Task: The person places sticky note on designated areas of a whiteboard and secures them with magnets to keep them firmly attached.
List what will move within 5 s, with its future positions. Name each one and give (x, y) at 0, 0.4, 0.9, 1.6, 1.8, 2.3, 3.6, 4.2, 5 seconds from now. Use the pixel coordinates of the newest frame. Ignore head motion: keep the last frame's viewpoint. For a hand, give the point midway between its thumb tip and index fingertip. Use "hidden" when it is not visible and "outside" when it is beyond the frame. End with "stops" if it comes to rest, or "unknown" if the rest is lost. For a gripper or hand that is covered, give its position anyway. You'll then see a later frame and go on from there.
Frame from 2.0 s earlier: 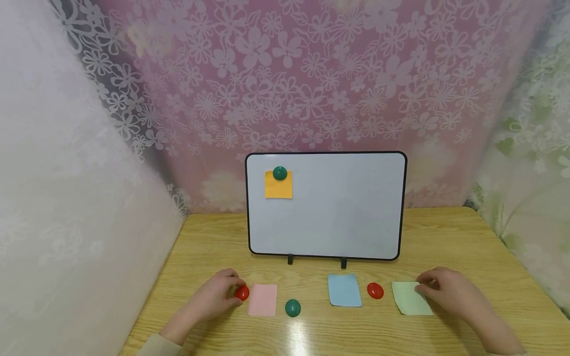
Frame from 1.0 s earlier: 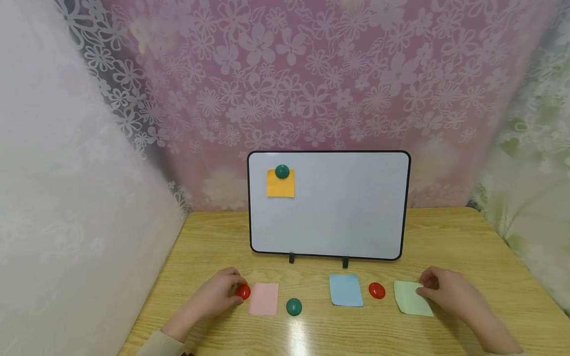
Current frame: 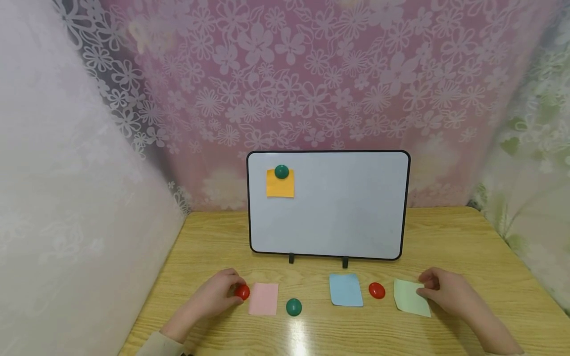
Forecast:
light green sticky note: (411, 298) (410, 297) (411, 298) (410, 296) (411, 295) (407, 293) (406, 281) (397, 276) (384, 264)
round red magnet: (243, 293) (243, 292) (243, 292) (243, 290) (242, 289) (243, 287) (247, 277) (253, 274) (261, 275)
left hand: (251, 293) (251, 293) (252, 293) (251, 292) (251, 290) (251, 287) (255, 279) (262, 276) (269, 276)
right hand: (423, 285) (424, 286) (422, 285) (421, 282) (421, 280) (421, 279) (428, 272) (420, 267) (404, 256)

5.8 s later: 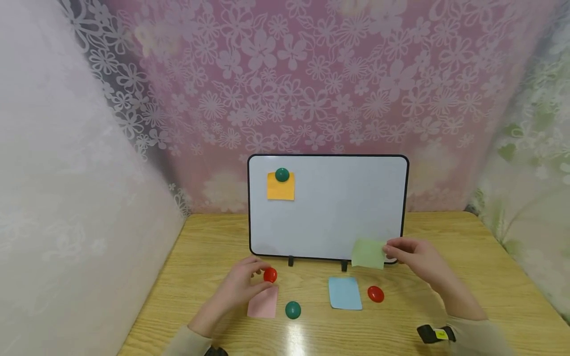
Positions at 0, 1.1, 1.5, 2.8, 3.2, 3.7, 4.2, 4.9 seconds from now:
light green sticky note: (369, 254) (366, 254) (367, 253) (364, 241) (356, 234) (346, 228) (341, 223) (338, 209)
round red magnet: (270, 275) (277, 271) (278, 272) (291, 256) (299, 250) (307, 242) (316, 234) (315, 219)
left hand: (278, 277) (286, 274) (286, 275) (299, 258) (306, 253) (316, 246) (324, 237) (324, 221)
right hand: (389, 247) (388, 248) (389, 247) (384, 233) (376, 227) (364, 222) (360, 216) (356, 202)

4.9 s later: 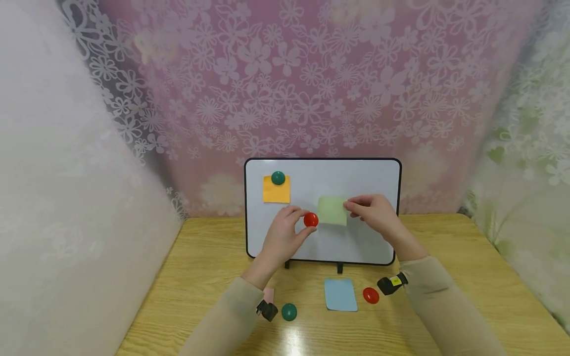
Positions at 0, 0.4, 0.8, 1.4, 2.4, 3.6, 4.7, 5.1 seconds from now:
light green sticky note: (333, 211) (332, 206) (330, 198) (329, 196) stops
round red magnet: (311, 221) (313, 213) (318, 204) (322, 192) (326, 183) stops
left hand: (319, 222) (321, 216) (325, 205) (329, 193) (332, 184) stops
right hand: (350, 204) (349, 199) (348, 191) (346, 189) (344, 186) (344, 186) (346, 186) (349, 188)

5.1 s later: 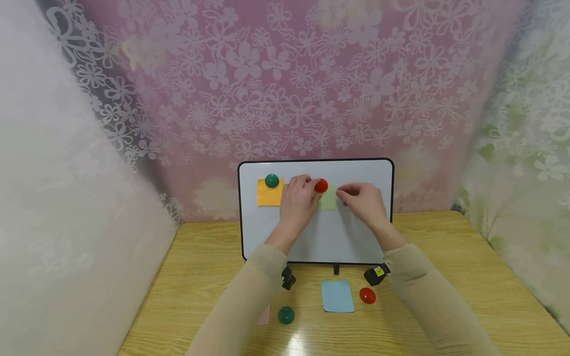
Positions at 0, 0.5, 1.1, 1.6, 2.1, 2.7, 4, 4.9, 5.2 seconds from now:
left hand: (325, 188) (318, 192) (318, 209) (313, 239) (304, 263) (285, 272) (256, 290) stops
right hand: (343, 191) (343, 196) (341, 205) (343, 225) (341, 244) (345, 264) (364, 280) (371, 292) (371, 294)

